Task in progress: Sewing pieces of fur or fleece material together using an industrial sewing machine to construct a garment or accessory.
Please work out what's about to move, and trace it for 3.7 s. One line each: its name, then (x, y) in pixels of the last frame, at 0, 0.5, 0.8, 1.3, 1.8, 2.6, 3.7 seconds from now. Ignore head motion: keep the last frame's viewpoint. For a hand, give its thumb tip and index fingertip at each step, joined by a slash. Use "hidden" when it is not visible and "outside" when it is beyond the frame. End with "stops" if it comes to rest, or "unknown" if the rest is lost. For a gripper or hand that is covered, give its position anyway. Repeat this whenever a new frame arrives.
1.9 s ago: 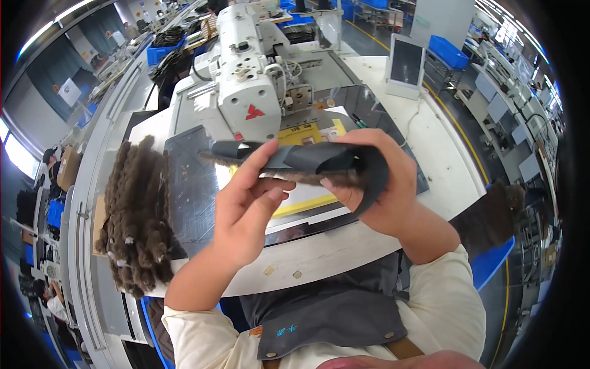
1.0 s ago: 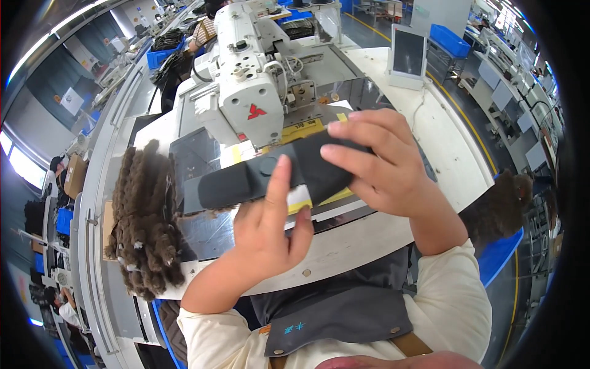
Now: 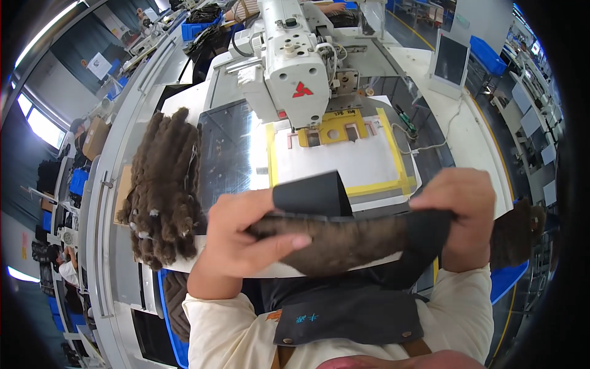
brown fur panel with black straps: (334, 242) (352, 233) (352, 233) (349, 232) (347, 224) (348, 207) (355, 210)
left hand: (305, 233)/(308, 196) (322, 186)/(325, 172) (309, 154)/(308, 152) (280, 152)/(274, 154) (283, 135)/(276, 133) (299, 171)/(288, 159) (315, 186)/(308, 183)
right hand: (417, 216)/(415, 200) (372, 181)/(368, 178) (369, 162)/(364, 160) (377, 147)/(383, 147) (382, 140)/(387, 143) (413, 147)/(415, 137) (379, 174)/(382, 159)

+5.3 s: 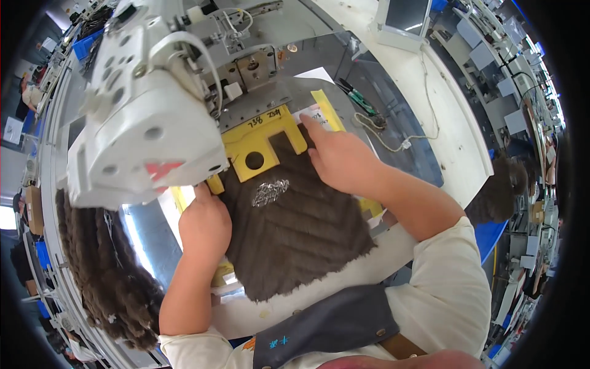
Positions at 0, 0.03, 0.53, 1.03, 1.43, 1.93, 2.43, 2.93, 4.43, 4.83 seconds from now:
brown fur panel with black straps: (290, 221) (291, 220) (289, 212) (267, 219) (271, 219) (281, 224) (280, 224) (279, 225) (283, 222) (284, 298)
long brown fur strip: hidden hidden hidden hidden hidden hidden hidden hidden (10, 221) (39, 278)
left hand: (214, 199)/(203, 183) (213, 200)/(203, 186) (214, 206)/(211, 208) (218, 208)/(209, 194) (223, 204)/(208, 182) (220, 195)/(208, 180) (220, 195)/(213, 184) (219, 194)/(208, 177) (31, 235)/(29, 237) (56, 265)/(66, 248)
right hand: (314, 154)/(306, 131) (314, 155)/(307, 130) (318, 167)/(309, 134) (326, 156)/(311, 129) (328, 152)/(313, 125) (323, 152)/(314, 128) (323, 152)/(314, 126) (322, 151)/(312, 126) (310, 149)/(304, 124) (284, 210)/(270, 161)

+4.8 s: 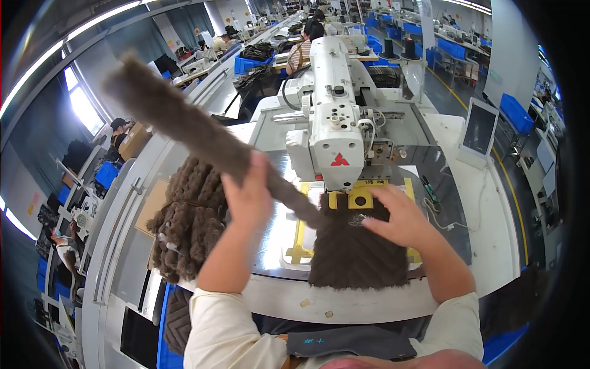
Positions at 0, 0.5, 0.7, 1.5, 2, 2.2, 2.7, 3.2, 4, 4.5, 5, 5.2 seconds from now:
long brown fur strip: (221, 149) (326, 187) (341, 191) (362, 228) (368, 234) (372, 241) (376, 257) (362, 243) (361, 244) (370, 238) stops
left hand: (257, 154)/(259, 157) (284, 177)/(289, 161) (298, 185)/(300, 166) (346, 239)/(350, 218) (353, 241)/(356, 223) (353, 249)/(360, 232) (357, 227)/(358, 234) (322, 228)/(338, 209) (327, 215)/(332, 210) (333, 217)/(336, 213) stops
right hand: (370, 221)/(373, 194) (401, 216)/(400, 204) (412, 212)/(411, 201) (376, 233)/(377, 228) (361, 236)/(366, 222) (363, 243)/(367, 225) (356, 221)/(364, 218) (340, 207)/(349, 202) (349, 198)/(354, 196) (351, 194)/(355, 193) (361, 222)/(351, 207) (360, 224)/(350, 208)

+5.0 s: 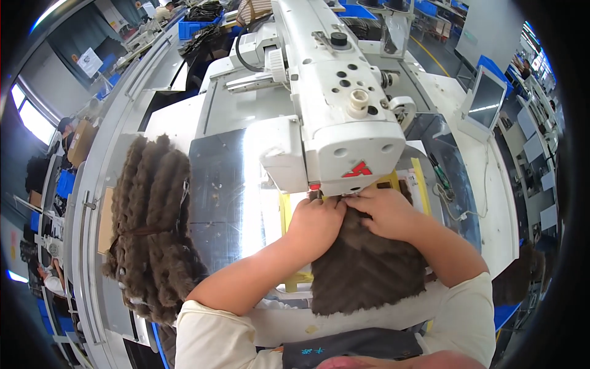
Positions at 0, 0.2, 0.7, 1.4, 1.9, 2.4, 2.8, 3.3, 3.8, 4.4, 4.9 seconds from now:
long brown fur strip: (373, 242) (373, 245) (373, 245) (373, 247) (381, 247) (385, 245) (388, 243) (387, 239) (382, 228) (380, 232) (371, 236)
left hand: (330, 218)/(332, 210) (331, 220)/(332, 212) (328, 217)/(329, 210) (326, 220)/(328, 213) (330, 238)/(338, 210) (336, 239)/(351, 214) (335, 245)/(350, 215) (353, 250)/(348, 208) (356, 242)/(344, 200) (342, 240)/(332, 197) (337, 239)/(328, 199)
right hand: (363, 221)/(348, 202) (360, 222)/(346, 203) (357, 213)/(352, 209) (356, 213)/(352, 210) (361, 215)/(354, 208) (364, 206)/(353, 202) (364, 202)/(354, 202) (365, 196)/(354, 195) (358, 180)/(357, 178) (366, 194)/(350, 189) (358, 206)/(340, 201)

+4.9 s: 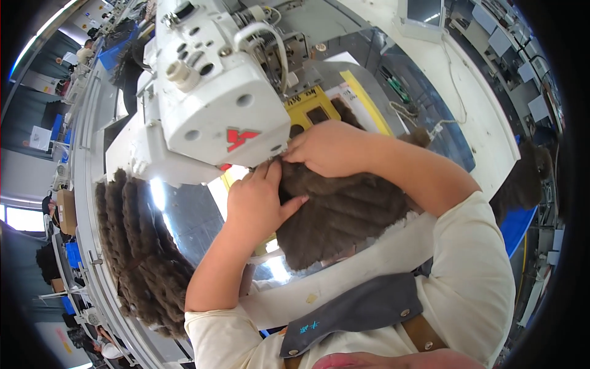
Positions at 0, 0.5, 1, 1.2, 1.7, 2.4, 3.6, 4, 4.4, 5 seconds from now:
long brown fur strip: (336, 184) (331, 192) (341, 204) (340, 202) (346, 200) (351, 203) (218, 284) (270, 296) (279, 276) (282, 270)
left hand: (301, 201)/(276, 163) (305, 209)/(280, 177) (311, 218)/(286, 185) (312, 217)/(288, 182) (307, 213)/(287, 185) (292, 215)/(276, 189) (217, 347)/(195, 322) (325, 343)/(293, 339) (346, 334)/(338, 329) (348, 329)/(353, 327)
right hand: (309, 159)/(290, 160) (310, 168)/(296, 170) (318, 181)/(312, 181) (320, 179)/(314, 180) (310, 204)/(308, 179) (422, 208)/(423, 194) (364, 279)/(362, 266) (329, 304)/(335, 296) (295, 306)/(319, 310) (317, 310)/(333, 314)

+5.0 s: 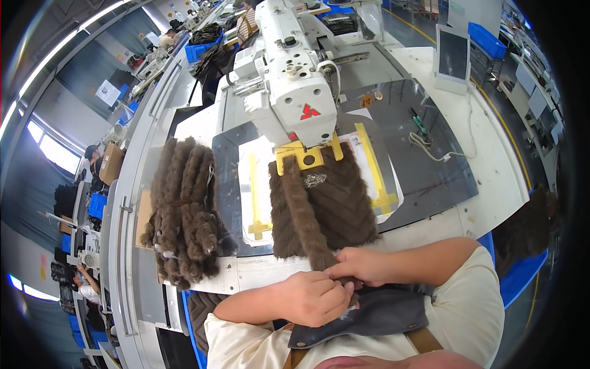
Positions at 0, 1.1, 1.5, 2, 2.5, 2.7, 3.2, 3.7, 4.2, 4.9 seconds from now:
long brown fur strip: (305, 221) (293, 200) (291, 197) (290, 197) (291, 191) (293, 189) (327, 180) (332, 175) stops
green and black thread snips: (419, 123) (419, 123) (419, 123) (419, 123) (419, 123) (419, 123) (410, 117) (401, 111) (371, 144) (358, 153)
left hand: (343, 292)/(348, 286) (358, 208)/(350, 201) (354, 188)/(352, 189) (350, 186)/(349, 192) (337, 191)/(339, 176) (337, 192)/(339, 176) (329, 181)/(330, 171) (331, 173)/(337, 169) (333, 175)/(336, 170) (332, 178)/(333, 170)
right hand: (321, 273)/(333, 282) (367, 200)/(381, 193) (360, 184)/(365, 178) (356, 181)/(358, 175) (348, 187)/(344, 169) (348, 192)/(345, 172) (383, 121)/(388, 109) (407, 114)/(408, 114) (370, 156)/(371, 141) (370, 163)/(371, 149)

